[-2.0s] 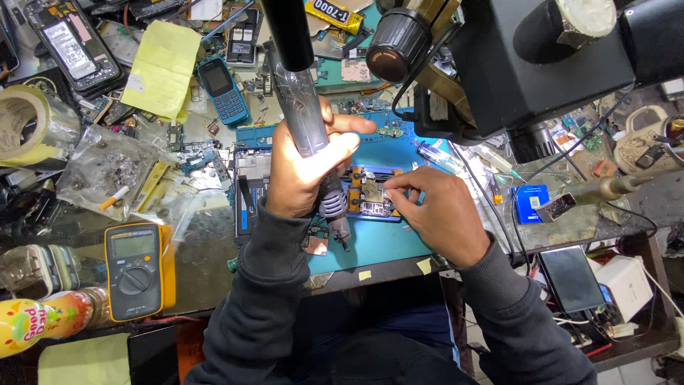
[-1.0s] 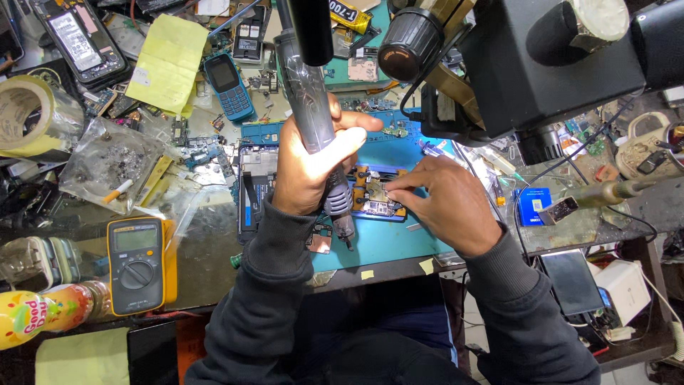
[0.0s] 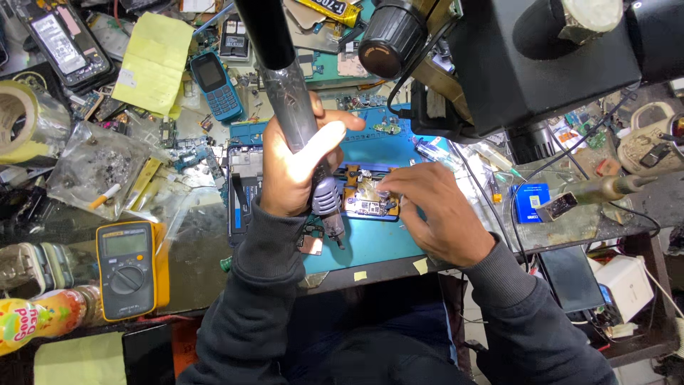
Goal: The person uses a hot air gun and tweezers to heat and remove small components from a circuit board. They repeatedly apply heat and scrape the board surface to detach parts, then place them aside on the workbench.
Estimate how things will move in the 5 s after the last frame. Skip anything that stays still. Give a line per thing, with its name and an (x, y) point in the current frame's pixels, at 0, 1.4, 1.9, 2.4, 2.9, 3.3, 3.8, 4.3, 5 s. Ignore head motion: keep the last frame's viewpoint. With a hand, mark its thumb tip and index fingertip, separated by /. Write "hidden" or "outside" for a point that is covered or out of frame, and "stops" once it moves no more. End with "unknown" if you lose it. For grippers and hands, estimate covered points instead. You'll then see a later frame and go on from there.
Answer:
black hot air gun: (300, 128) (299, 135) (296, 127) (276, 126) (277, 126) (274, 123) (278, 120) stops
thin flat metal blade: hidden (410, 227) (419, 231) (420, 231) (419, 233) (418, 232) (412, 187) (399, 198) (394, 200)
left hand: (335, 125)/(320, 112) (308, 113)/(318, 112) (287, 104)/(320, 99) (253, 101)/(296, 98) (255, 104)/(295, 102) (252, 107)/(290, 109) (255, 103)/(289, 104) stops
right hand: (409, 198)/(380, 190) (426, 227)/(415, 217) (431, 235)/(435, 229) (438, 233)/(435, 221) (438, 236)/(440, 233) (435, 238)/(434, 232) (431, 195)/(418, 185) (418, 203)/(413, 194) (411, 206)/(400, 196)

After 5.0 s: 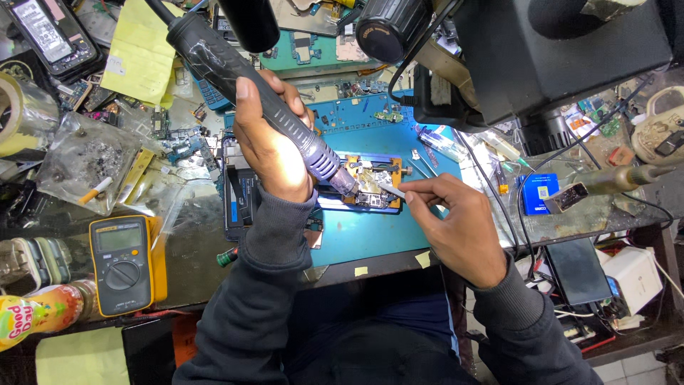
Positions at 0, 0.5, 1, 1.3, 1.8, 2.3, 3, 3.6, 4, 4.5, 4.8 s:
black hot air gun: (269, 109) (270, 109) (270, 108) (270, 108) (268, 109) (283, 101) (291, 102) (293, 101) (285, 98) (295, 92) (279, 102)
thin flat metal blade: (393, 190) (393, 191) (398, 189) (421, 171) (401, 184) (400, 187) (406, 188) (407, 189) (402, 192) stops
left hand: (245, 89)/(281, 90) (246, 89)/(282, 91) (246, 89)/(282, 91) (245, 89)/(282, 91) (241, 82)/(275, 86) (265, 83)/(293, 82) (274, 88)/(285, 66) (279, 87)/(298, 70) (272, 86)/(287, 69) (296, 68)/(292, 63) (272, 87)/(281, 84)
right hand: (411, 196)/(400, 186) (408, 194)/(396, 189) (410, 187)/(399, 188) (437, 186)/(425, 166) (419, 199)/(413, 178) (419, 195)/(411, 190) (424, 194)/(417, 190) (424, 195)/(417, 190) (419, 199)/(411, 193) stops

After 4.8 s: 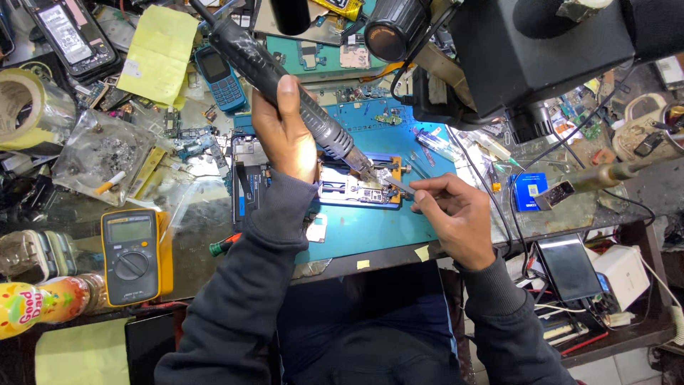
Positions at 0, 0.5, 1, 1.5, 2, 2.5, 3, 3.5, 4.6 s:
left hand: (287, 83)/(293, 83) (288, 78)/(301, 78) (294, 79)/(302, 80) (297, 84)/(307, 84) stops

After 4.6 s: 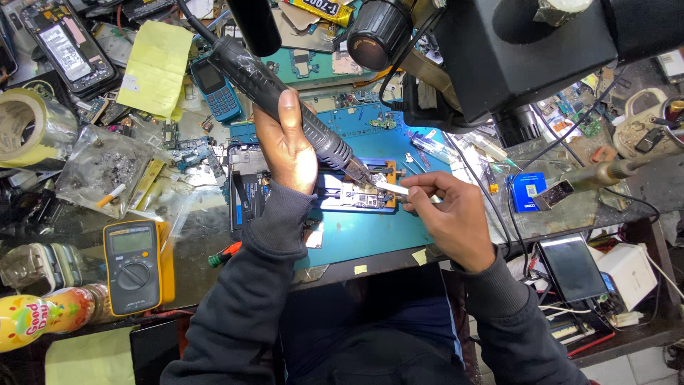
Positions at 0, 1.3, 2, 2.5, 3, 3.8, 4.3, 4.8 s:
thin flat metal blade: (394, 189) (391, 191) (390, 192) (408, 179) (398, 185) (395, 195) (394, 195) (417, 187)
right hand: (410, 191)/(403, 181) (412, 195)/(397, 185) (409, 194)/(396, 185) (425, 190)/(416, 176) (408, 196)/(405, 181) (410, 203)/(401, 190) (413, 200)/(403, 191) (431, 195)/(417, 185)

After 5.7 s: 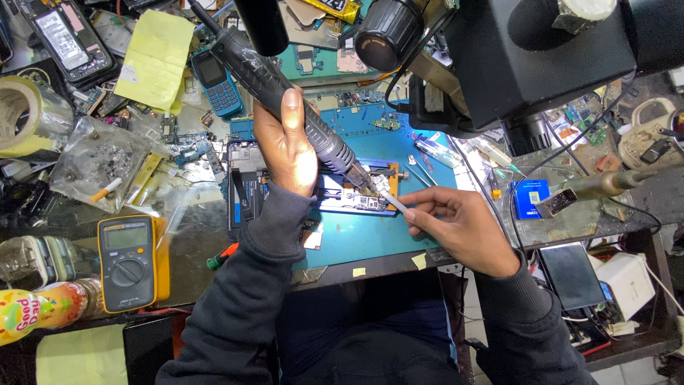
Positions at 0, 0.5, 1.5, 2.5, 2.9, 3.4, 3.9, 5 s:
black hot air gun: (293, 108) (280, 106) (275, 100) (280, 101) stops
thin flat metal blade: (395, 202) (413, 170) (393, 183) (393, 189) stops
left hand: (289, 93)/(296, 92) (276, 90)/(286, 86) (272, 85)/(282, 82) (274, 86)/(289, 85) (275, 86)/(290, 85) (280, 86)/(290, 85) stops
right hand: (408, 217)/(403, 201) (426, 180)/(421, 174) (407, 194)/(404, 183) (410, 199)/(400, 184) (411, 198)/(401, 189) stops

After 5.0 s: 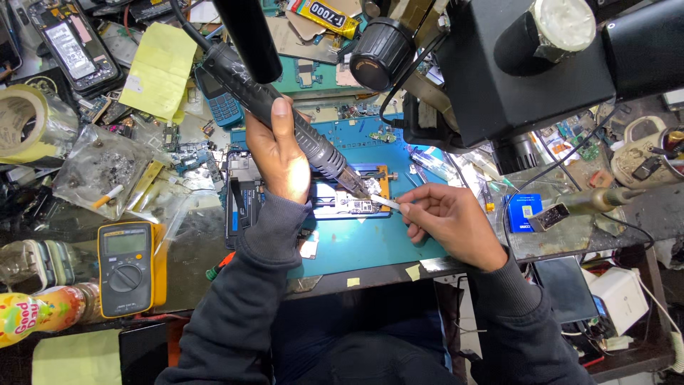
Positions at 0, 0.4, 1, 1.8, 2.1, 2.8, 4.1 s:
left hand: (281, 102)/(288, 100) (281, 101)/(288, 100) (282, 102)/(289, 100) (283, 103)/(289, 101) (283, 104)/(288, 102) (273, 94)/(273, 89) (273, 95)/(272, 85)

